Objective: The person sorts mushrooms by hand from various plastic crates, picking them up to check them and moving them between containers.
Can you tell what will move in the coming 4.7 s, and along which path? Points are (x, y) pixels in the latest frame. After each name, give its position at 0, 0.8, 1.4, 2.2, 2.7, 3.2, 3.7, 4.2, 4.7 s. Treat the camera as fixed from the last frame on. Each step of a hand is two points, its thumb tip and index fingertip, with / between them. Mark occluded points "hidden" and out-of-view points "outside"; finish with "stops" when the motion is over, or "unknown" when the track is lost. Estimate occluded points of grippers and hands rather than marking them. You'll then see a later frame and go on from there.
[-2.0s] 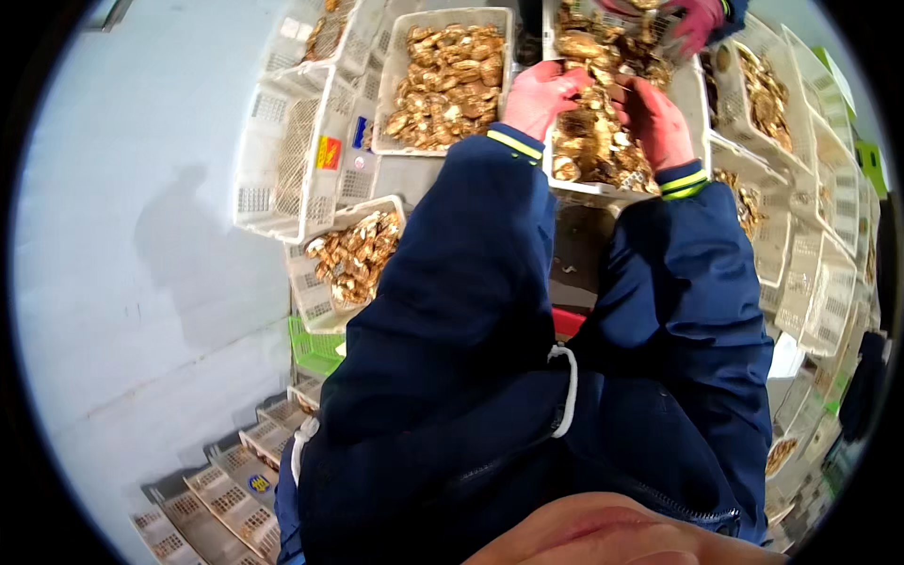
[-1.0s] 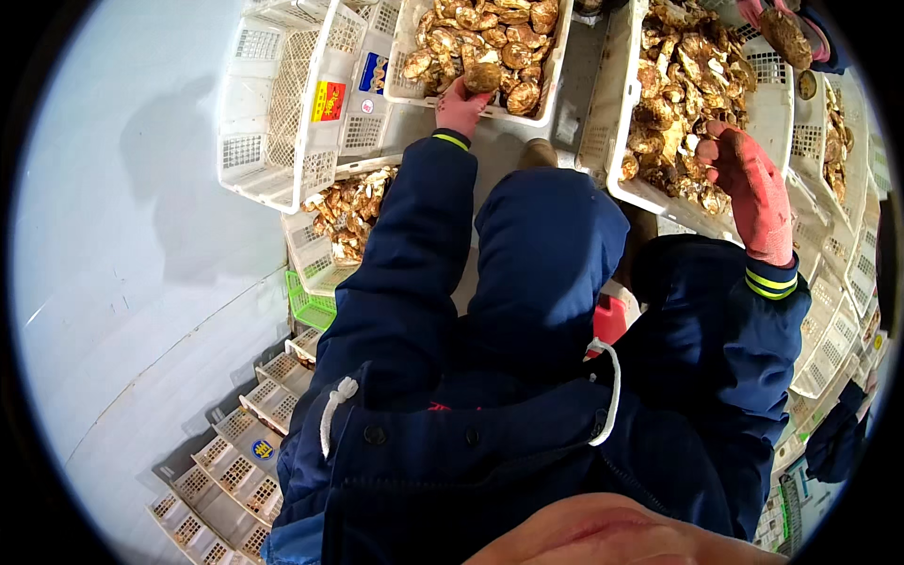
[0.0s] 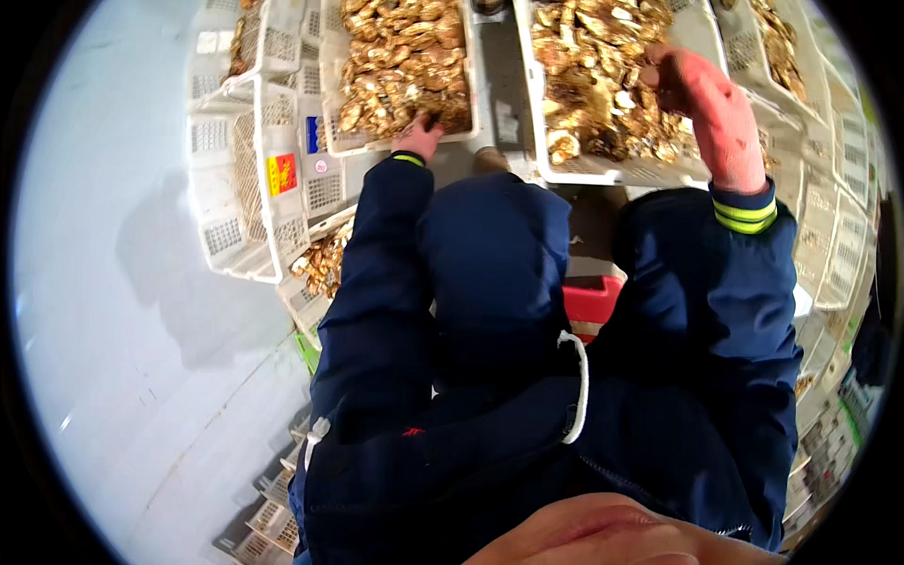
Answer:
tan mushroom with pale underside: hidden hidden hidden (561, 50) (572, 59) (609, 50) (566, 30) (579, 42) (327, 203)
left hand: (440, 126)/(426, 118) (630, 98)/(630, 54) (545, 42)/(543, 31) (561, 57)/(565, 47) (565, 59)/(568, 52) (595, 84)/(587, 54) (546, 43)/(571, 52) (610, 85)/(580, 97) (355, 196)/(347, 182)
right hand: (692, 67)/(659, 59) (666, 66)/(659, 61) (554, 91)/(558, 48) (558, 92)/(558, 48) (574, 70)/(578, 41) (647, 45)/(610, 45) (631, 6)/(574, 8) (621, 10)/(585, 7) (624, 13)/(587, 21)

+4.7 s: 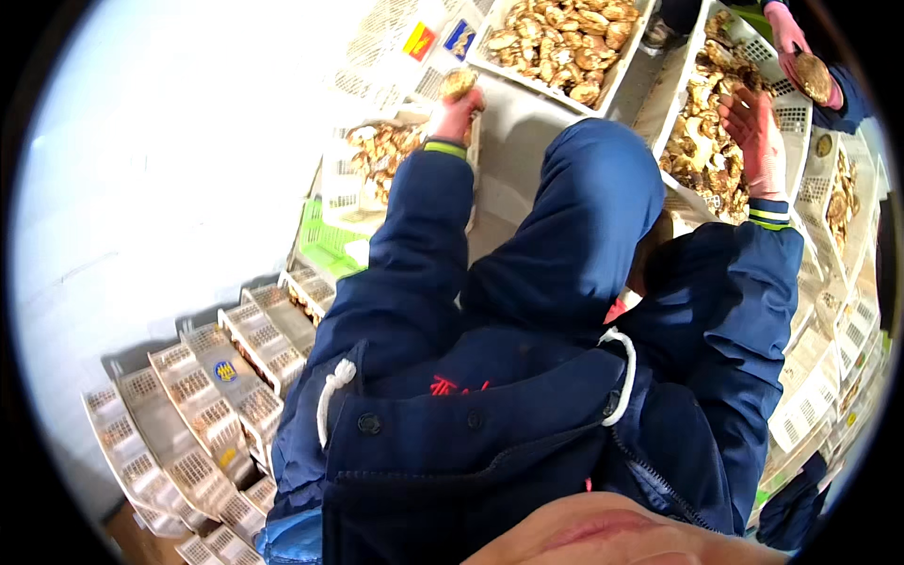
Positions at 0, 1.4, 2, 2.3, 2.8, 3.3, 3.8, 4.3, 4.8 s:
round brown and cream mushroom: hidden hidden hidden hidden hidden hidden hidden (679, 164) (733, 160)
left hand: (487, 93)/(485, 80) (730, 83)/(725, 70) (733, 90)/(730, 83) (727, 75)/(730, 71) (733, 79)/(726, 70) (728, 83)/(721, 75) (715, 74)/(717, 74) (718, 82)/(720, 81) (726, 100)/(725, 98)
right hand: (767, 102)/(738, 93) (793, 191)/(787, 182) (718, 148)/(710, 143) (675, 161)/(679, 166) (660, 176)/(650, 166) (645, 164)/(656, 165) (717, 166)/(711, 161) (677, 173)/(693, 181) (755, 165)/(745, 164)

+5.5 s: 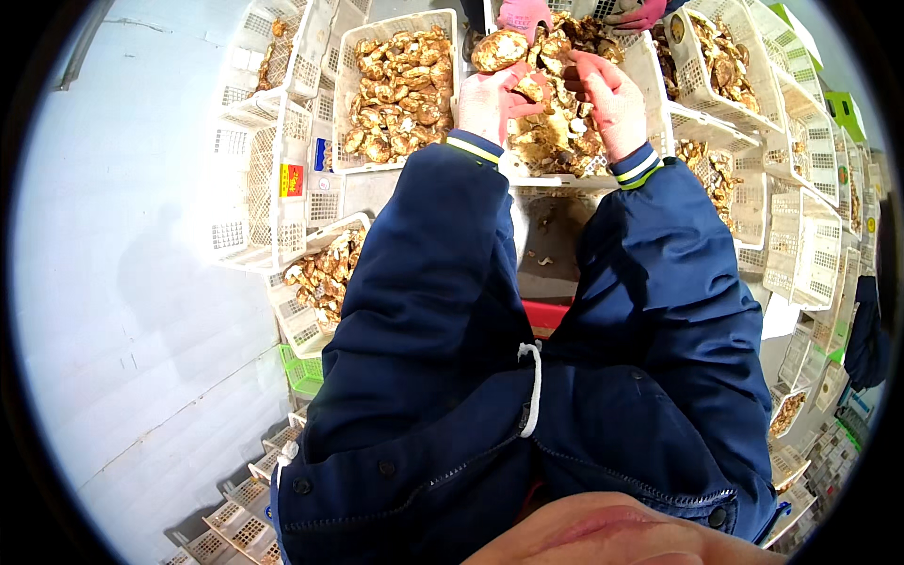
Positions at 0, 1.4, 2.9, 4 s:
round brown and cream mushroom: (500, 52) (558, 71) (356, 140) (354, 141)
left hand: (504, 67)/(528, 65) (551, 92)/(571, 94) (343, 149)/(346, 148) (354, 167)/(355, 160)
right hand: (580, 70)/(571, 60) (607, 44)/(562, 53) (543, 95)/(541, 107) (540, 100)/(538, 112)

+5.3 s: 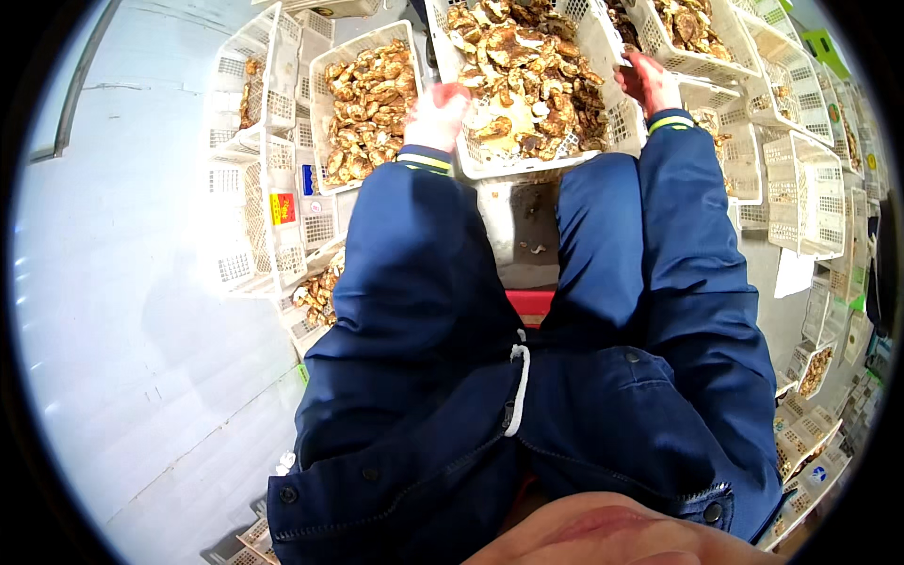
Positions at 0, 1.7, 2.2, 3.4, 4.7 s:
wide open-capped brown mushroom: hidden (473, 36) (462, 50) (498, 52) (469, 72)
left hand: (473, 92)/(472, 83) (481, 72)/(477, 50) (460, 74)/(470, 72) (474, 76)/(491, 90) (471, 94)/(455, 62)
right hand: (639, 57)/(627, 57) (494, 62)/(487, 61) (475, 80)/(465, 92) (521, 36)/(491, 43) (499, 53)/(489, 50)

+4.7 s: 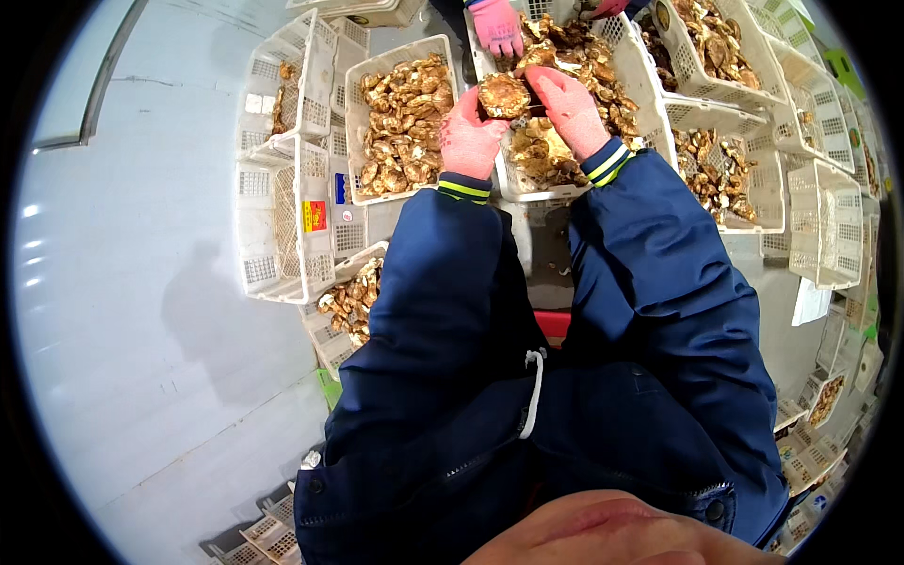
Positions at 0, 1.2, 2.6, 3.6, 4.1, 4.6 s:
wide open-capped brown mushroom: (504, 96) (538, 75) (370, 331) hidden hidden hidden
very large mushroom with yellowish gills: (538, 147) (538, 147) hidden (534, 158) (543, 150) (532, 69)
left hand: (507, 119)/(490, 85) (483, 95)/(493, 95) (408, 330)/(400, 332) (385, 174)/(388, 159) (476, 127)/(486, 119) (519, 136)/(517, 123)
right hand: (536, 78)/(524, 74) (571, 53)/(535, 62) (519, 143)/(514, 127) (535, 162)/(530, 147) (558, 120)/(554, 112) (579, 85)/(573, 73)

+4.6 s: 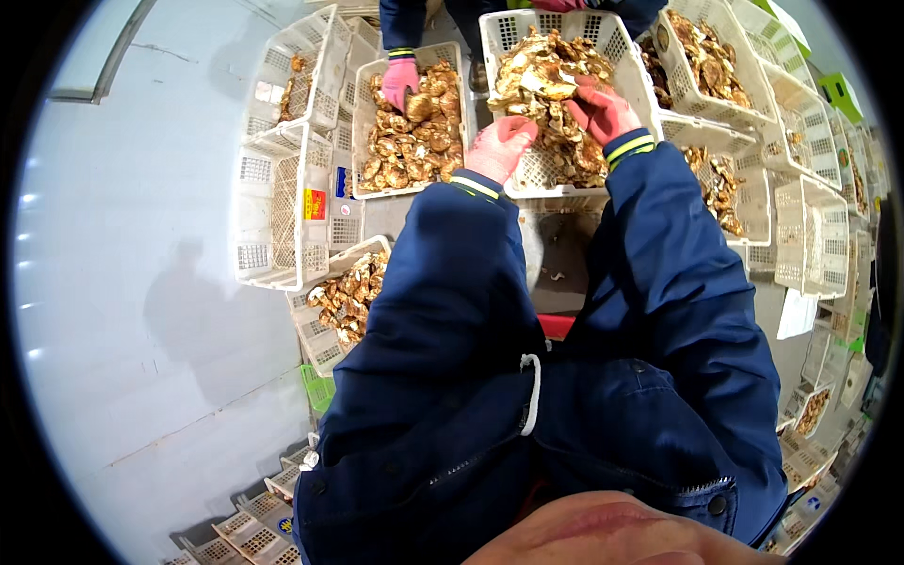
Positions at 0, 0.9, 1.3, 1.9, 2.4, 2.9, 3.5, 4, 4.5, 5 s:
very large mushroom with yellowish gills: (542, 76) (479, 94) (718, 102) (731, 170) (720, 174) hidden hidden hidden hidden hidden
large flat brown mushroom: hidden hidden hidden hidden (599, 157) (599, 157) (585, 150) (595, 135) (607, 84) (573, 80)
left hand: (527, 134)/(525, 123) (501, 123)/(492, 98) (517, 131)/(517, 125) (513, 131)/(511, 132) (549, 135)/(551, 134) (530, 134)/(530, 132) (531, 141)/(536, 134) (525, 146)/(534, 135) (532, 142)/(535, 140) (552, 136)/(557, 114)
right hand: (585, 92)/(580, 82) (506, 153)/(510, 135) (698, 134)/(689, 133) (733, 194)/(710, 185) (710, 191)/(717, 198) (630, 118)/(628, 103) (582, 159)/(588, 132) (613, 123)/(604, 115) (632, 94)/(625, 87) (586, 85)/(568, 71)

